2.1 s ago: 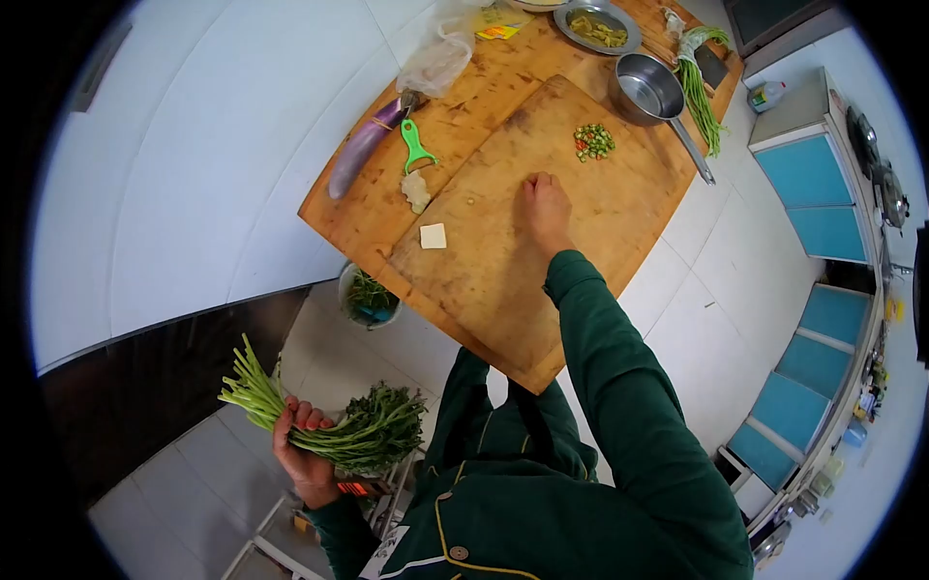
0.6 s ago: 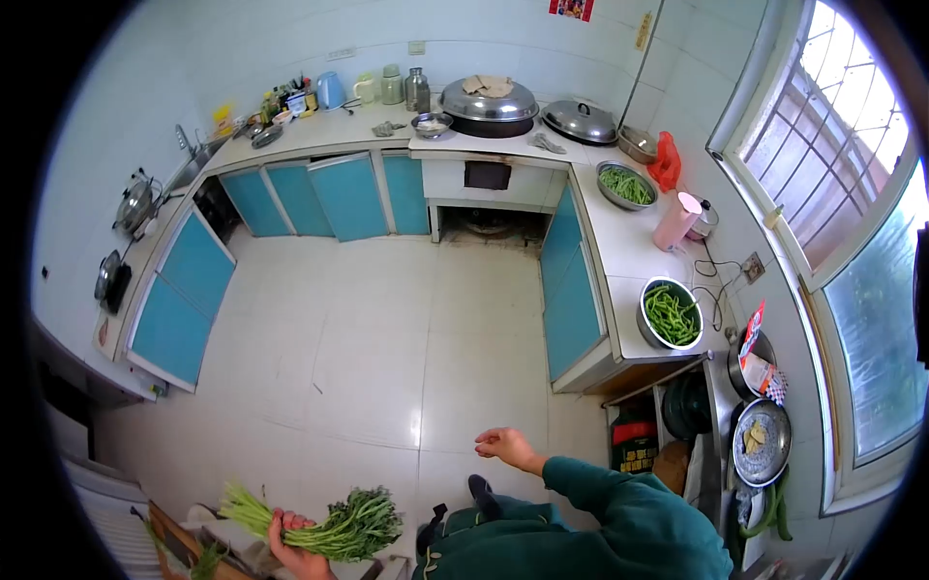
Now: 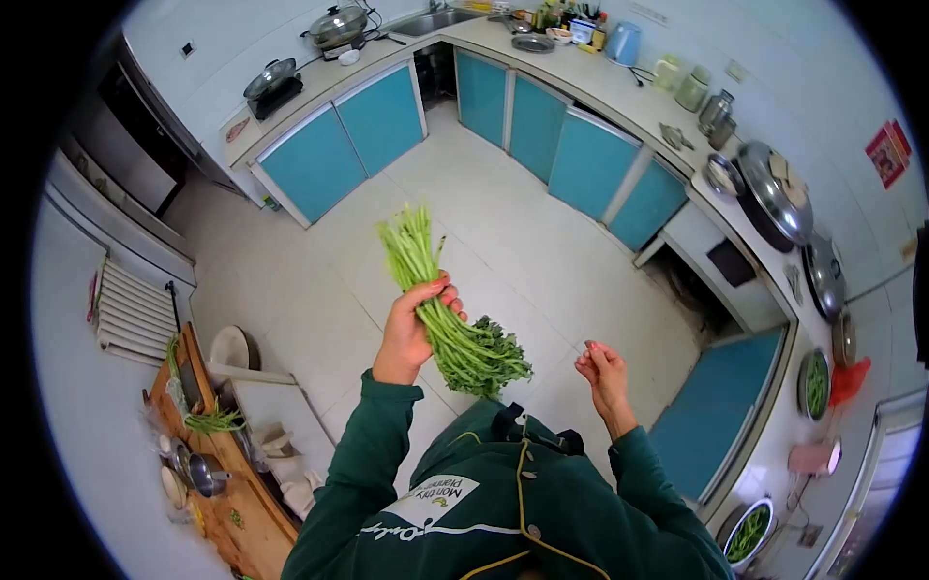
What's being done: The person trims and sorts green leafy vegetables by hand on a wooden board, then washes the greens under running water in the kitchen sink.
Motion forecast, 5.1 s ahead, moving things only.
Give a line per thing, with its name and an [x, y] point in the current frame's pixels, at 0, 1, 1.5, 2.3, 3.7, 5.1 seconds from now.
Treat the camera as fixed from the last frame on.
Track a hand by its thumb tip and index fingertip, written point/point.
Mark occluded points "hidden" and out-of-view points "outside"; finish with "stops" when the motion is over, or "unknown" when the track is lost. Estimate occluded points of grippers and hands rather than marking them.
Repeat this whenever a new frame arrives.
bunch of leafy green vegetables: [443, 316] [433, 46] [410, 19] outside [419, 18] [421, 17]
left hand: [435, 283]/[442, 279] [435, 44]/[442, 48] [414, 18]/[417, 20] outside [415, 13]/[420, 12] [417, 14]/[423, 12]
right hand: [593, 346]/[586, 343] [458, 33]/[453, 26] [428, 10]/[427, 9] outside [420, 14]/[420, 18] [422, 11]/[421, 15]

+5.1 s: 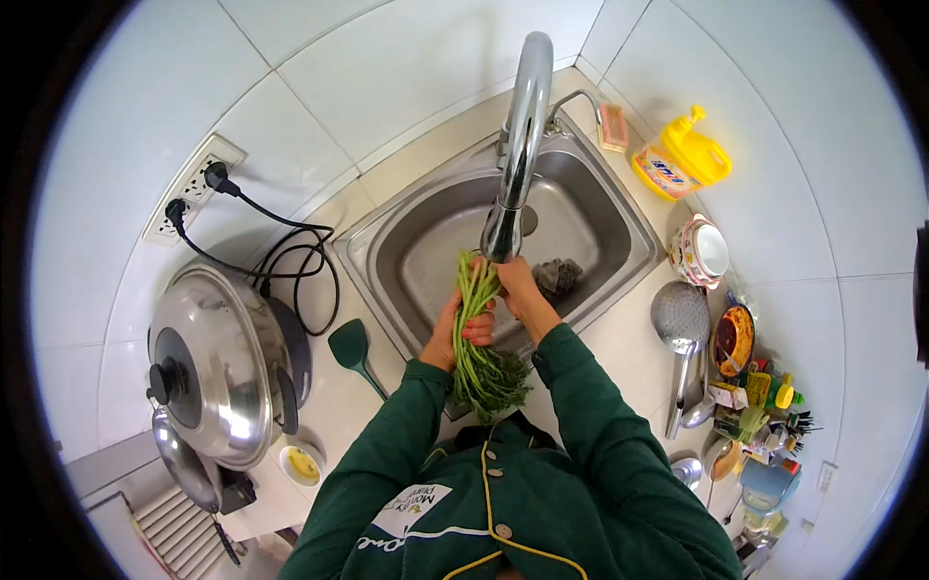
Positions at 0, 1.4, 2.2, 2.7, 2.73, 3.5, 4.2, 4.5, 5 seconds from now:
bunch of leafy green vegetables: [478, 336] [505, 308] [504, 305] [501, 298] [501, 298] [505, 302] [497, 300] stops
left hand: [463, 282]/[488, 307] [483, 243]/[499, 250] [473, 244]/[476, 251] [482, 262]/[488, 264] [481, 261]/[487, 263] [473, 255]/[486, 257] [476, 250]/[483, 253] [479, 257]/[477, 252] [474, 256]/[471, 253]
right hand: [482, 253]/[478, 259] [494, 286]/[481, 287] [491, 283]/[487, 289] [493, 279]/[487, 279] [492, 280]/[487, 278] [498, 282]/[495, 276] [487, 284]/[484, 281] [488, 278]/[484, 277] [481, 289]/[489, 277]

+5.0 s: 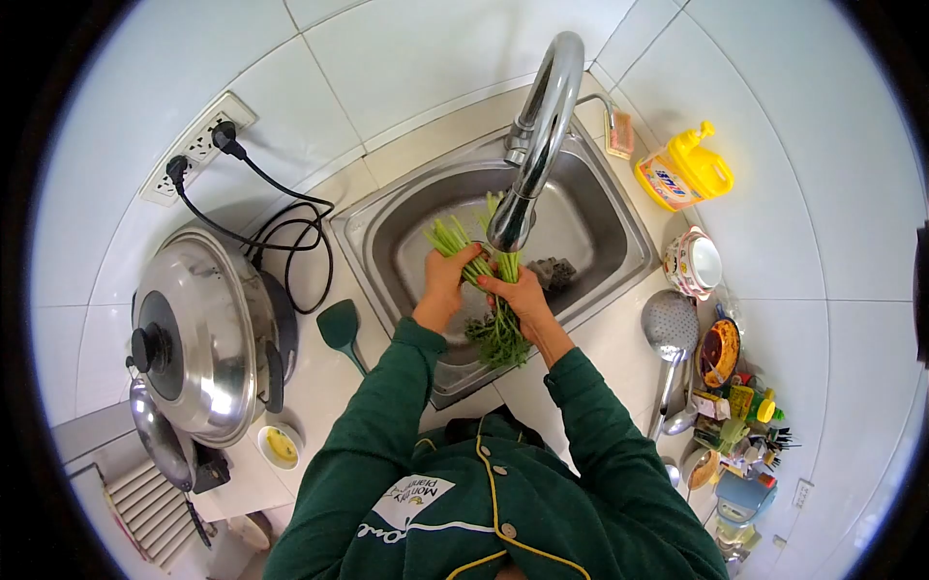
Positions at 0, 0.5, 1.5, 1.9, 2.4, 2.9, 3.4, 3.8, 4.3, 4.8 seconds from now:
bunch of leafy green vegetables: [495, 287] [514, 282] [517, 292] [495, 288] [518, 292] [479, 293] [476, 289] [481, 288] [499, 267] [475, 281]
left hand: [477, 245]/[474, 241] [409, 217]/[414, 217] [420, 216]/[422, 213] [481, 251]/[490, 256] [408, 224]/[415, 223] [476, 256]/[479, 254] [484, 254]/[486, 249] [481, 239]/[480, 236] [473, 247]/[481, 250] [488, 266]/[489, 258]
right hand: [482, 277]/[489, 267] [498, 276]/[505, 265] [502, 280]/[507, 270] [481, 272]/[487, 266] [503, 280]/[509, 271] [486, 268]/[479, 265] [485, 264]/[471, 268] [471, 290]/[466, 282] [486, 281]/[495, 263] [481, 232]/[490, 206]

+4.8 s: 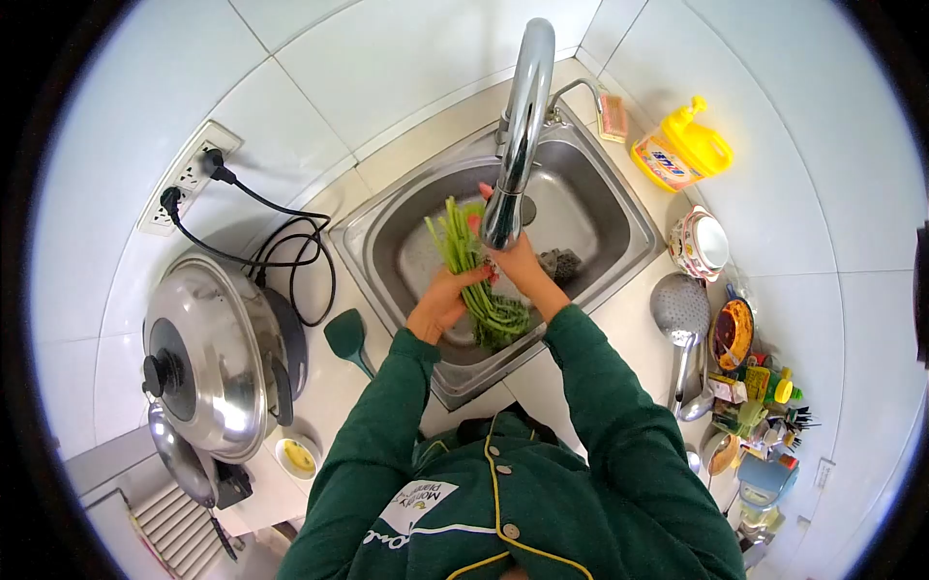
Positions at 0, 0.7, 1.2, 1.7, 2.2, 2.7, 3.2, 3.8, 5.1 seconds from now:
bunch of leafy green vegetables: [473, 281] [476, 278] [482, 254] [478, 276] [481, 282] [485, 284] [497, 268] [482, 300] [523, 318]
left hand: [485, 264]/[486, 256] [480, 256]/[483, 251] [475, 238]/[475, 230] [486, 268]/[490, 252] [489, 277]/[497, 262] [496, 267]/[503, 258] [509, 275]/[501, 256] [486, 264]/[494, 271] [459, 245]/[457, 234]
right hand: [474, 232]/[481, 204] [499, 221]/[486, 217] [491, 275]/[492, 259] [479, 245]/[488, 244] [473, 246]/[482, 248] [501, 225]/[491, 242] [505, 259]/[473, 272] [474, 298]/[484, 282] [540, 350]/[542, 326]

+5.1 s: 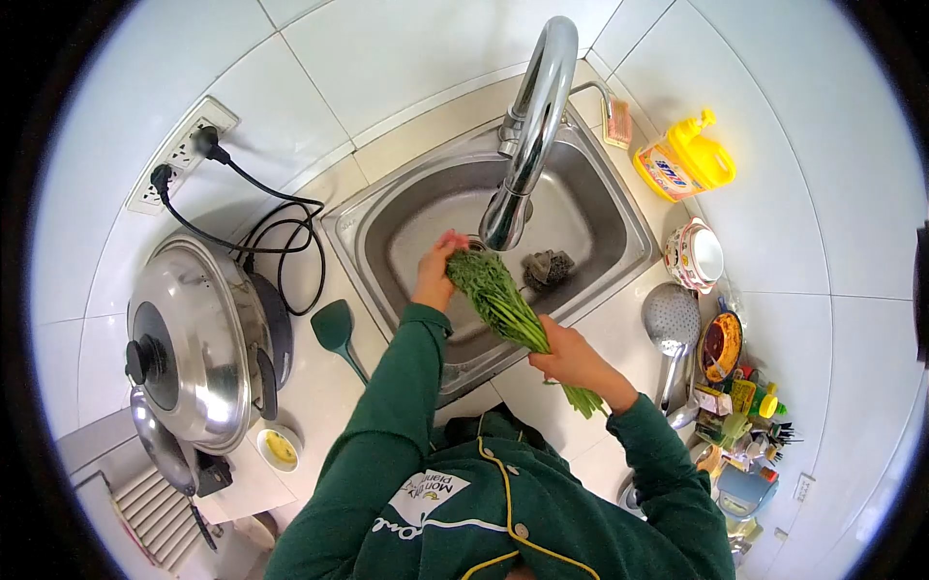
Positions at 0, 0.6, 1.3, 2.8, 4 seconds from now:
bunch of leafy green vegetables: [515, 319] [483, 300] [498, 299] [471, 265] [470, 251]
left hand: [454, 240]/[453, 229] [478, 262]/[480, 264] [434, 235]/[432, 226] [476, 234]/[482, 235] [471, 215]/[472, 222]
right hand: [532, 353]/[535, 329] [492, 318]/[492, 305] [517, 326]/[525, 307] [481, 253]/[471, 260] [489, 274]/[484, 260]

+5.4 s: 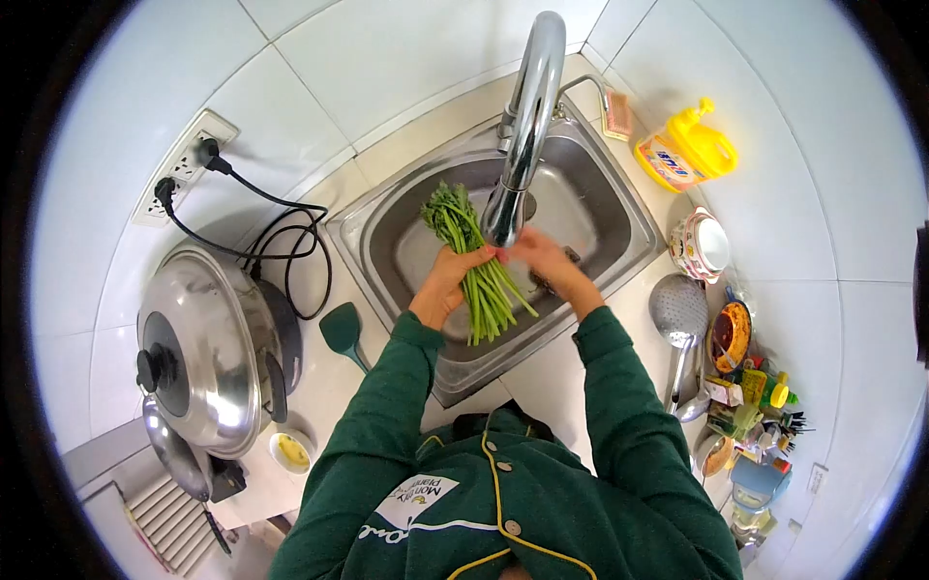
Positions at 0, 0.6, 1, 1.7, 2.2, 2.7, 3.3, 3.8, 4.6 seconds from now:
bunch of leafy green vegetables: [473, 262] [487, 277] [502, 288] [461, 249] [483, 277] [469, 292] [471, 296] [461, 284] [478, 256]
left hand: [490, 249]/[492, 244] [471, 224]/[475, 225] [466, 225]/[472, 228] [479, 237]/[490, 242] [507, 281]/[506, 281] [489, 308]/[484, 307] [475, 333]/[470, 319] [472, 279]/[477, 276] [492, 250]/[496, 248]
right hand: [505, 245]/[513, 226] [486, 314]/[488, 312] [541, 332]/[551, 319] [485, 272]/[488, 256] [478, 241]/[481, 246] [499, 247]/[504, 238] [499, 242]/[492, 243] [514, 212]/[507, 214] [505, 250]/[507, 263]

